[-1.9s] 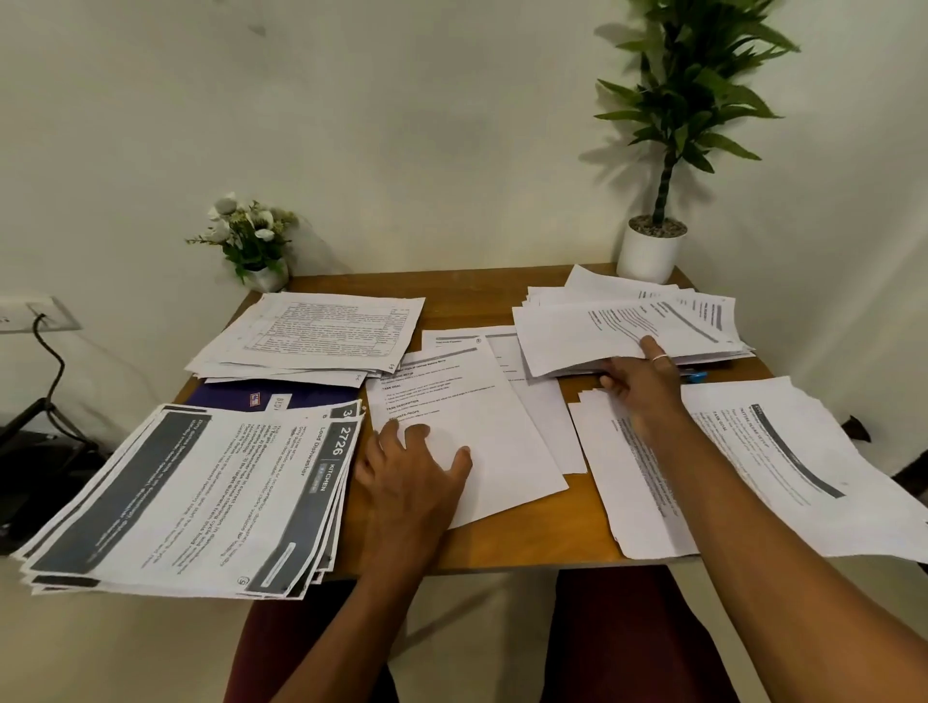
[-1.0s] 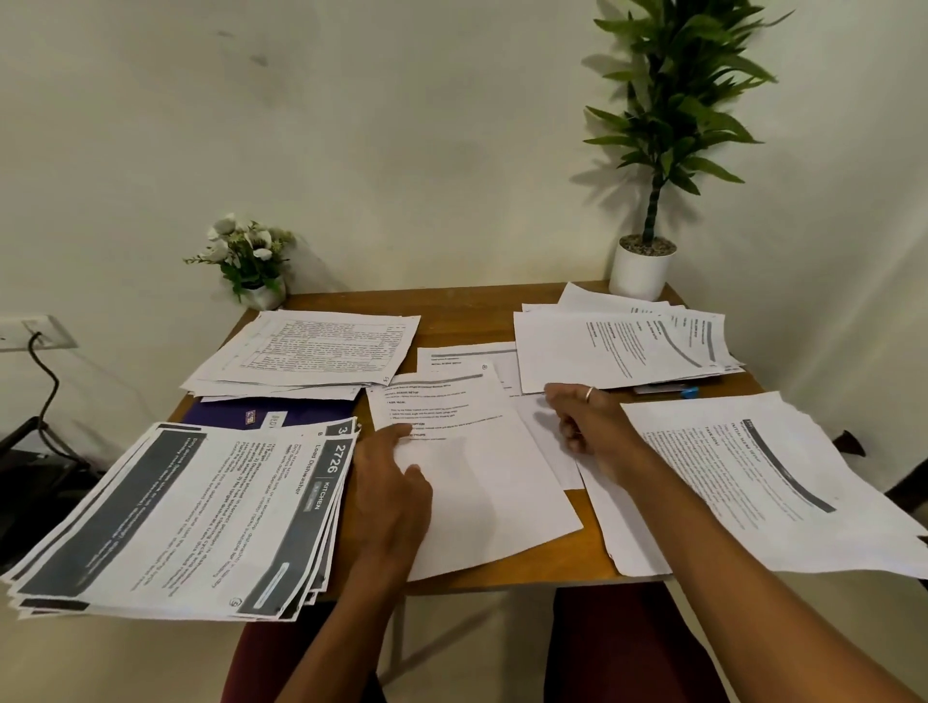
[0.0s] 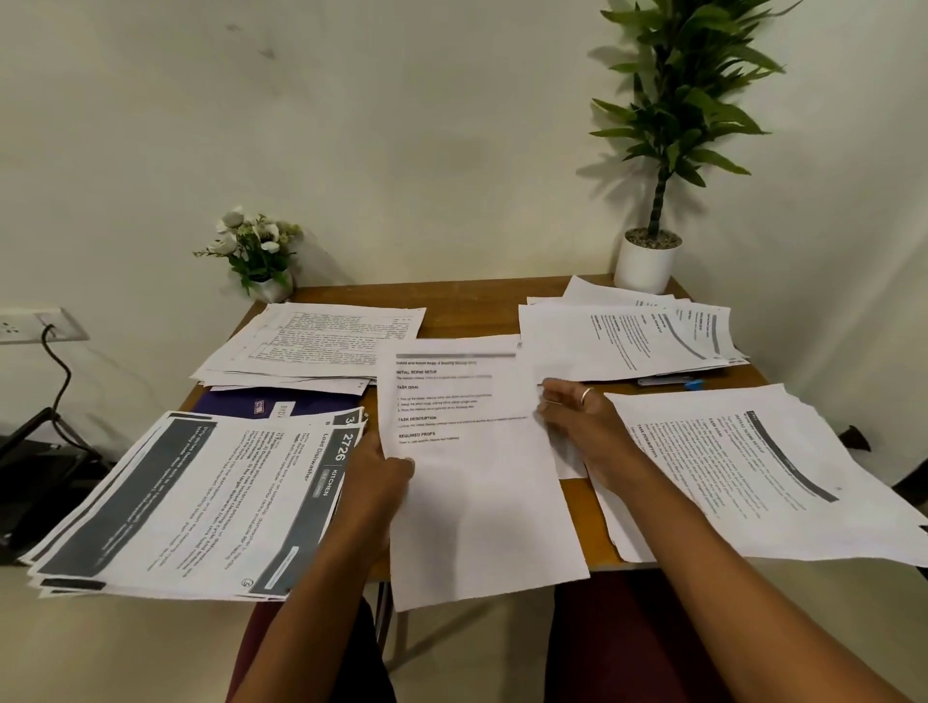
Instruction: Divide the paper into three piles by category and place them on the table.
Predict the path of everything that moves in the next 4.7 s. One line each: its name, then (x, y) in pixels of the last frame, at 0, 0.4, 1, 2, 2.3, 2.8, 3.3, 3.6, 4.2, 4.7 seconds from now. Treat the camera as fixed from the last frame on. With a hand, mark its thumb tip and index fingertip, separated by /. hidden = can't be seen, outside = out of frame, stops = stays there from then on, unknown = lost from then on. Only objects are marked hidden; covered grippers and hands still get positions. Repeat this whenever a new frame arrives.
printed white sheet: (471, 461) (489, 443) (609, 344) (622, 341) (641, 346) (641, 346) (641, 346) (641, 346) hidden hidden
printed white sheet: hidden hidden (497, 407) (491, 408) (467, 402) (500, 392) (509, 406) (513, 410) (627, 339) (631, 336)
left hand: (410, 466)/(409, 422) (429, 442)/(431, 412) (476, 428)/(421, 404) (440, 434)/(415, 404) (410, 429)/(397, 416) (422, 440)/(436, 438) (441, 427)/(445, 414) (438, 428)/(448, 421) (451, 422)/(460, 428) (450, 424)/(458, 431)
right hand: (538, 407)/(541, 387) (534, 422)/(527, 406) (632, 377)/(641, 369) (605, 376)/(649, 360) (571, 381)/(580, 363) (548, 391)/(546, 374) (559, 401)/(553, 383) (561, 398)/(555, 389) (623, 373)/(632, 359) (632, 362)/(641, 355)

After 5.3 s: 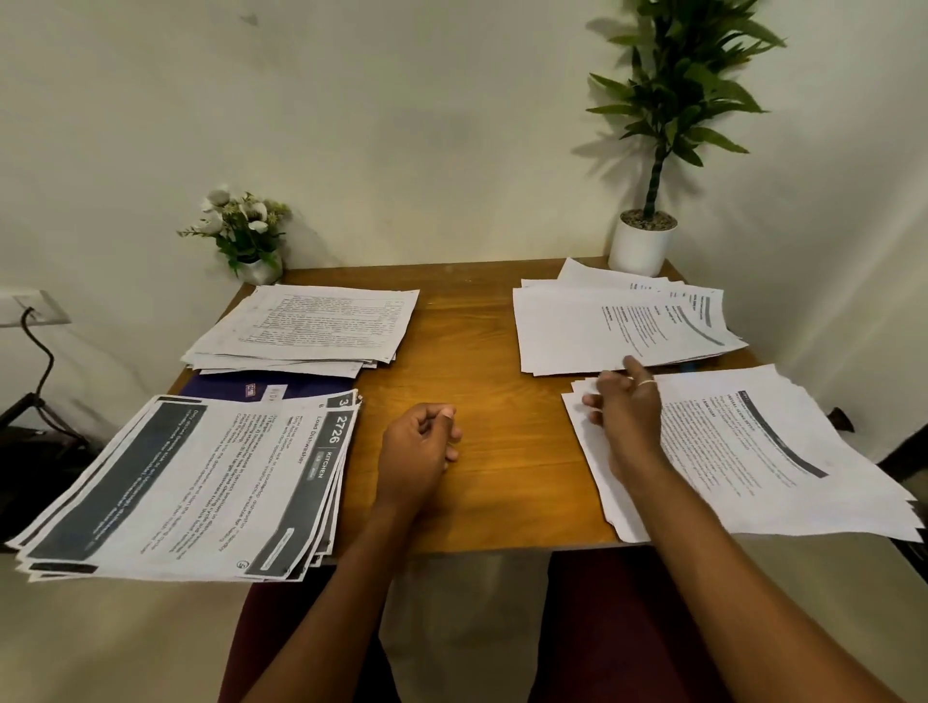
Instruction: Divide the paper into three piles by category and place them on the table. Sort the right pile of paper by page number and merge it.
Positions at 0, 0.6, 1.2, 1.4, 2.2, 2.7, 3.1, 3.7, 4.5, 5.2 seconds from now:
stack of printed pages with dark header bars: (732, 449) (732, 449) (725, 439) (720, 437) (718, 430) (720, 438) (739, 435) (542, 427) (492, 335) (498, 320)
left hand: (446, 409)/(453, 413) (448, 430)/(455, 429) (460, 437)/(466, 435) (461, 438)/(467, 435) (717, 541)/(710, 486) (696, 523)/(684, 482) (687, 490)/(673, 488) (496, 408)/(491, 395) (452, 347)/(442, 333) (463, 370)/(455, 358)
right hand: (608, 376)/(624, 355) (479, 452)/(467, 442) (640, 454)/(630, 438) (711, 448)/(706, 427) (748, 482)/(861, 552) (746, 490)/(806, 479) (769, 502)/(780, 481) (589, 431)/(584, 405) (544, 336)/(552, 327) (539, 365)/(548, 355)

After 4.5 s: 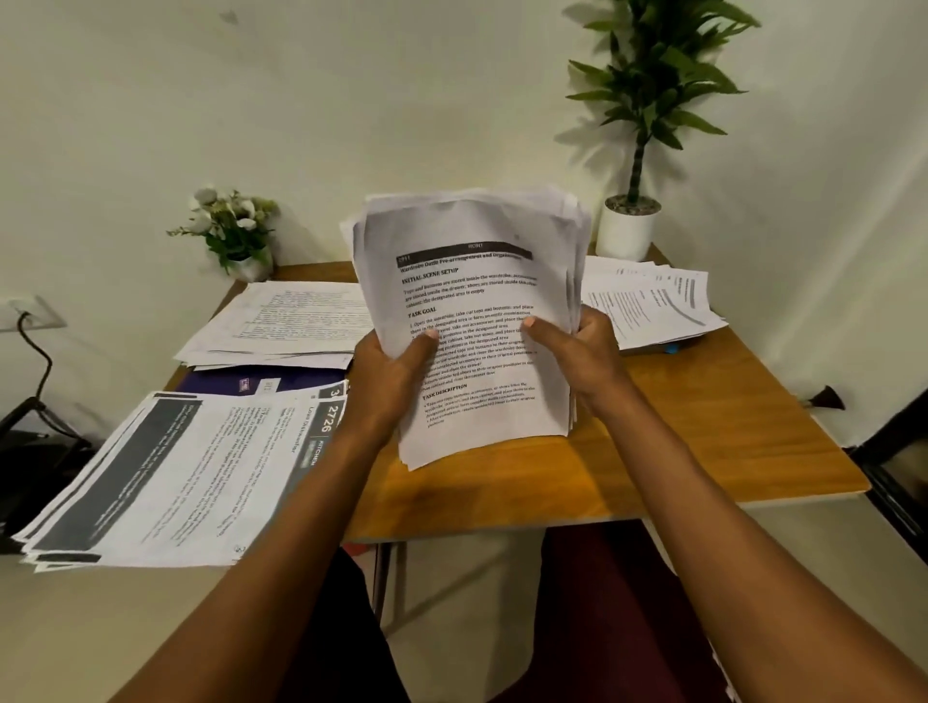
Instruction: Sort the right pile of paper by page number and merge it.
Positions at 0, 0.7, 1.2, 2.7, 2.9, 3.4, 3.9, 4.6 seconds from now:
stack of printed pages with dark header bars: (476, 322) (481, 308) (475, 408) (485, 425) (485, 427) (485, 425) (484, 425) (530, 424)
left hand: (435, 334)/(426, 321) (447, 356)/(439, 345) (432, 397)/(412, 365) (418, 400)/(426, 397) (417, 397)/(425, 394) (417, 399)/(421, 396) (418, 396)/(422, 393) (458, 384)/(422, 356)
right hand: (525, 321)/(532, 311) (522, 350)/(530, 339) (520, 404)/(513, 394) (544, 376)/(555, 368) (540, 374)/(553, 360) (539, 379)/(553, 364) (535, 377)/(555, 361) (578, 348)/(577, 342)

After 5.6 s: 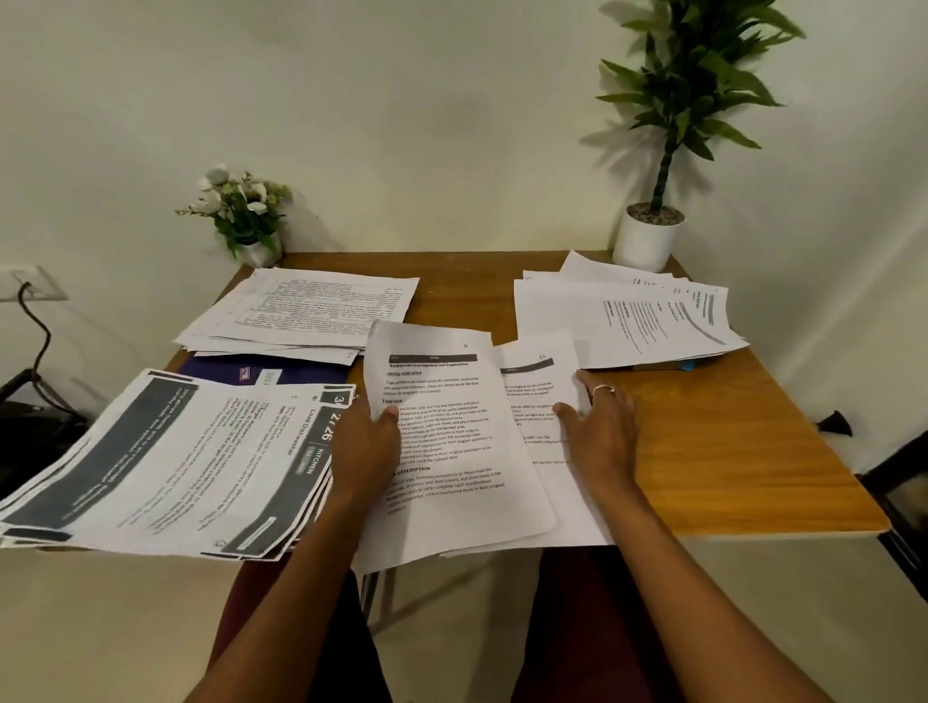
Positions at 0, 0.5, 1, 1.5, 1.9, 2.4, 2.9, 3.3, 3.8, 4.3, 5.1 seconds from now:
stack of printed pages with dark header bars: (447, 439) (454, 441) (454, 442) (455, 442) (455, 441) (454, 443) (453, 441) (458, 422) (488, 421) (495, 442) (496, 460)
printed page with dark header bar: (548, 435) (559, 431) (680, 461) (703, 465) (717, 463) (717, 463) (717, 463) (717, 463) (717, 463) (717, 463) (685, 473)
printed page with dark header bar: hidden hidden (562, 434) (562, 434) (559, 436) (556, 443) (559, 432) (581, 412) (589, 415) hidden hidden
left hand: (392, 403)/(386, 400) (396, 403)/(385, 396) (396, 404)/(384, 393) (400, 402)/(389, 398) (399, 405)/(386, 395) (403, 402)/(390, 399) (403, 401)/(390, 397) (404, 388)/(397, 382) (433, 373)/(424, 369) (445, 392)/(443, 382) (450, 409)/(449, 395)
right hand: (556, 407)/(581, 377) (566, 399)/(584, 368) (737, 432)/(749, 416) (733, 427)/(766, 400) (554, 408)/(571, 389) (540, 408)/(558, 386) (569, 385)/(577, 382) (603, 360)/(603, 362) (570, 370)/(560, 364) (573, 389)/(559, 393) (693, 406)/(731, 398)

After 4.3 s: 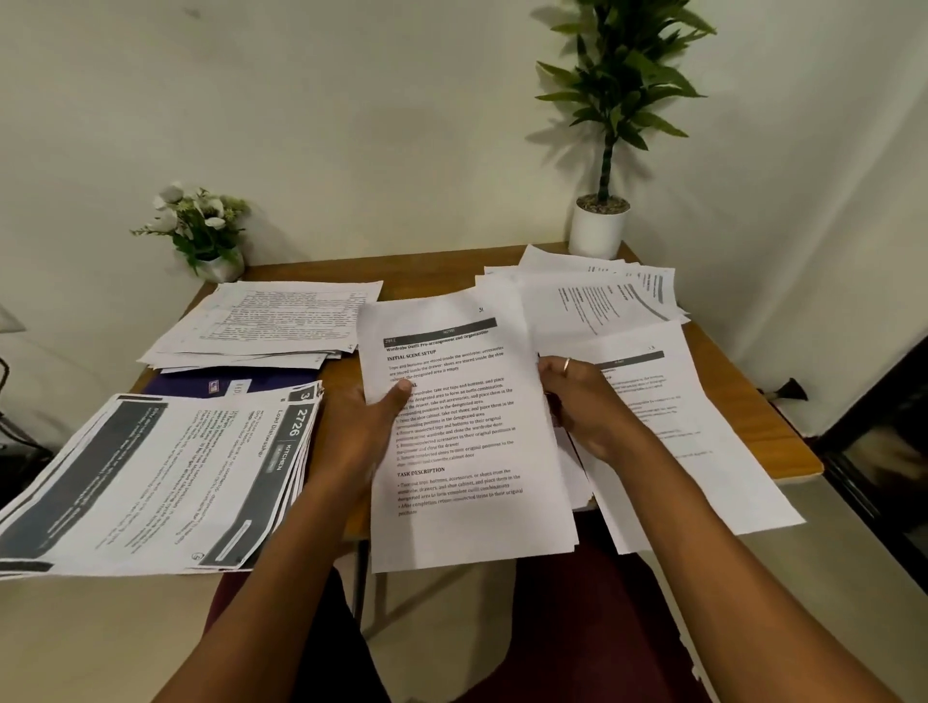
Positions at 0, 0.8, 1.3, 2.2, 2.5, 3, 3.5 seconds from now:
stack of printed pages with dark header bars: (461, 428) (463, 444) (460, 441) (453, 433) (453, 444) (444, 456) (452, 469)
printed page with dark header bar: (674, 432) (644, 442) (638, 381) (558, 395) hidden hidden hidden
left hand: (410, 384)/(408, 375) (416, 400)/(413, 387) (398, 396)/(371, 372) (396, 397)/(375, 364) (398, 412)/(367, 376) (383, 411)/(365, 390) (381, 434)/(394, 416)
right hand: (530, 371)/(518, 376) (646, 379)/(681, 369) (686, 289)/(688, 294) (533, 335)/(527, 326) (506, 345)/(491, 350) (522, 375)/(529, 360) (522, 382)/(529, 348)

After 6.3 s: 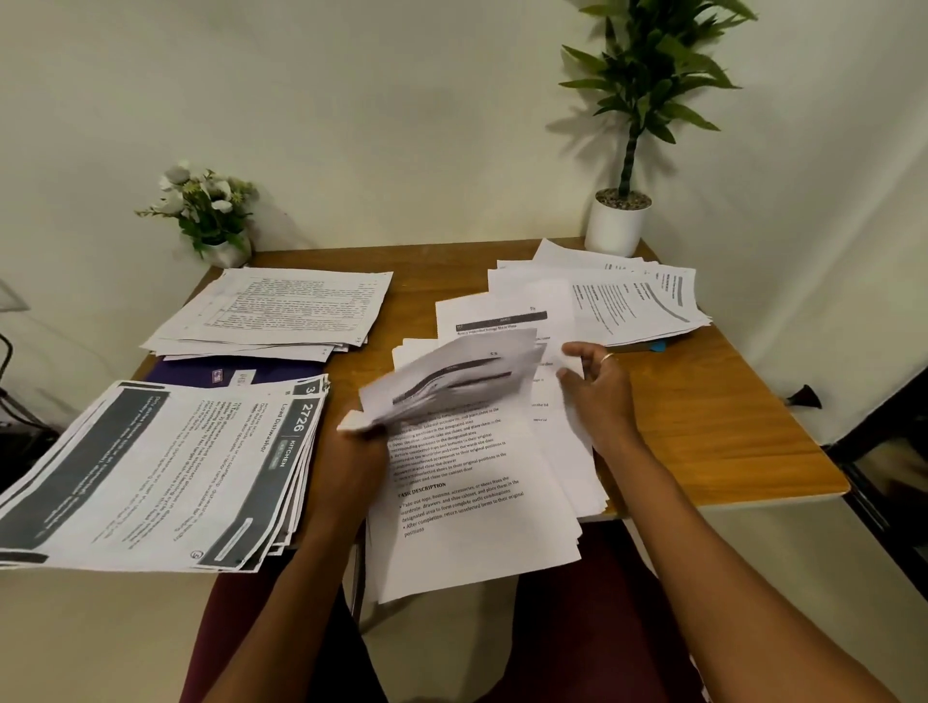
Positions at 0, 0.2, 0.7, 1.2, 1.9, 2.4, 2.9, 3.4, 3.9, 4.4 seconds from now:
stack of printed pages with dark header bars: (464, 464) (455, 450) (442, 442) (446, 449) stops
printed page with dark header bar: (536, 377) (533, 358) hidden hidden hidden hidden hidden hidden hidden hidden
printed page with dark header bar: hidden hidden hidden (521, 385) (547, 407) (555, 408) (667, 405) (693, 424) stops
left hand: (390, 420)/(387, 406) (382, 403)/(383, 388) (370, 403)/(338, 384) (375, 411)/(367, 395) stops
right hand: (560, 372)/(565, 348) (554, 358)/(571, 323) (494, 376)/(482, 374) (524, 376)/(539, 354) (543, 376)/(551, 374) (570, 363)/(573, 365) (731, 370)/(726, 362) (614, 385)/(615, 377) (557, 384)/(565, 366) (566, 371)/(565, 372)

